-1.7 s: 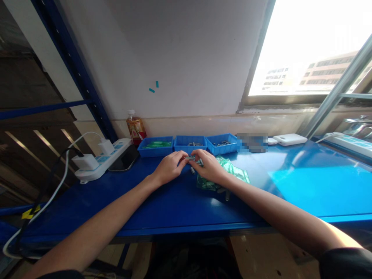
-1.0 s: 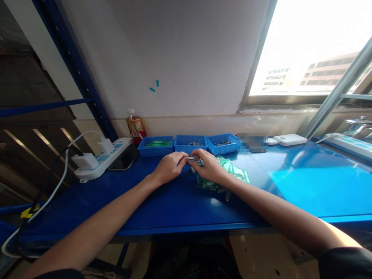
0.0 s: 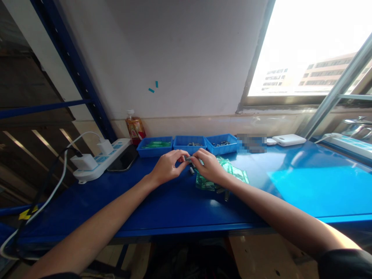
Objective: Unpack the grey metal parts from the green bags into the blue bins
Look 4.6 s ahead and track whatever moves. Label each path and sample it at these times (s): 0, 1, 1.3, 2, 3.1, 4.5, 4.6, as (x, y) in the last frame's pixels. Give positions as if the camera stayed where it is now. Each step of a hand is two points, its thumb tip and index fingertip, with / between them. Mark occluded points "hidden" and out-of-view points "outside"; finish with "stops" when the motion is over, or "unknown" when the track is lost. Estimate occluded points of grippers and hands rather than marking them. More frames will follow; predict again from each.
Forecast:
left hand: (188, 162)/(189, 157) (187, 168)/(182, 165) (185, 162)/(183, 163) (188, 168)/(188, 166) (187, 163)/(186, 167) (187, 160)/(187, 163) (189, 162)/(189, 161)

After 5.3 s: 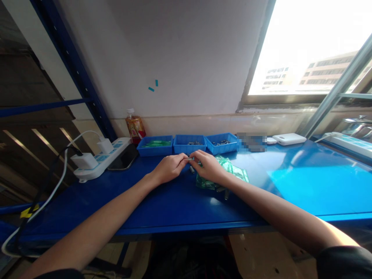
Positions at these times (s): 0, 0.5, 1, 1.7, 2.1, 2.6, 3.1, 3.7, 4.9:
left hand: (188, 161)/(189, 163) (188, 160)/(187, 163) (188, 161)/(189, 160) (188, 161)/(189, 160) (188, 162)/(189, 160) (188, 160)/(189, 160) (189, 171)/(191, 171) (189, 162)/(190, 159) (188, 160)/(189, 161)
right hand: (191, 161)/(190, 161) (190, 162)/(189, 159) (191, 159)/(191, 160) (191, 160)/(192, 161) (191, 159)/(191, 161) (192, 159)/(191, 157) (201, 145)/(203, 140) (190, 161)/(191, 163) (191, 161)/(190, 160)

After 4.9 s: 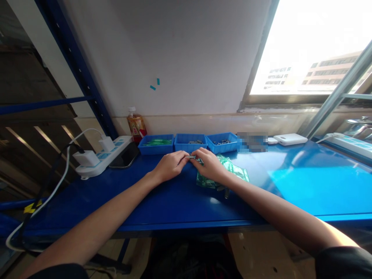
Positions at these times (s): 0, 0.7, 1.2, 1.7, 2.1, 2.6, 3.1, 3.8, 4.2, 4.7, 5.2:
right hand: (191, 160)/(191, 159) (191, 160)/(191, 159) (191, 161)/(191, 157) (192, 159)/(193, 159) (191, 162)/(192, 161) (190, 162)/(194, 166) (192, 164)/(195, 169) (192, 158)/(195, 164) (192, 160)/(192, 159) stops

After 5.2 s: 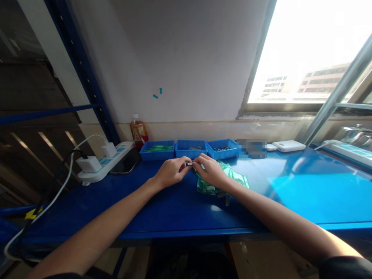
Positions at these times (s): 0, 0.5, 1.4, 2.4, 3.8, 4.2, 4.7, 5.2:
small grey metal parts: (190, 164) (191, 163) (206, 146) hidden hidden hidden hidden hidden
right hand: (193, 163)/(194, 166) (192, 166)/(192, 163) (205, 148)/(204, 146) (192, 170)/(191, 167) (193, 166)/(194, 169) (193, 167)/(192, 166) stops

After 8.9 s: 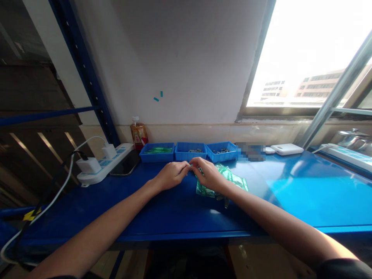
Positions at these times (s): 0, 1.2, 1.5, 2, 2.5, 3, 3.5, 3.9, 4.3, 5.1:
small grey metal parts: (191, 166) (190, 166) (191, 166) (190, 164) (191, 165) (192, 167) (217, 144) (227, 142) hidden hidden
left hand: (190, 168)/(189, 173) (191, 167)/(188, 176) (191, 167)/(189, 176) (192, 168)/(190, 172) (192, 169)/(189, 177) (192, 170)/(193, 171) (188, 175)/(190, 167) (188, 174)/(189, 167) (187, 174)/(191, 171) (182, 174)/(180, 174)
right hand: (193, 168)/(190, 165) (193, 167)/(190, 168) (193, 167)/(190, 168) (194, 164)/(192, 164) (192, 167)/(194, 171) (193, 165)/(194, 169) (218, 144)/(219, 150) (228, 142)/(229, 146) (222, 143)/(224, 148) (206, 163)/(205, 166)

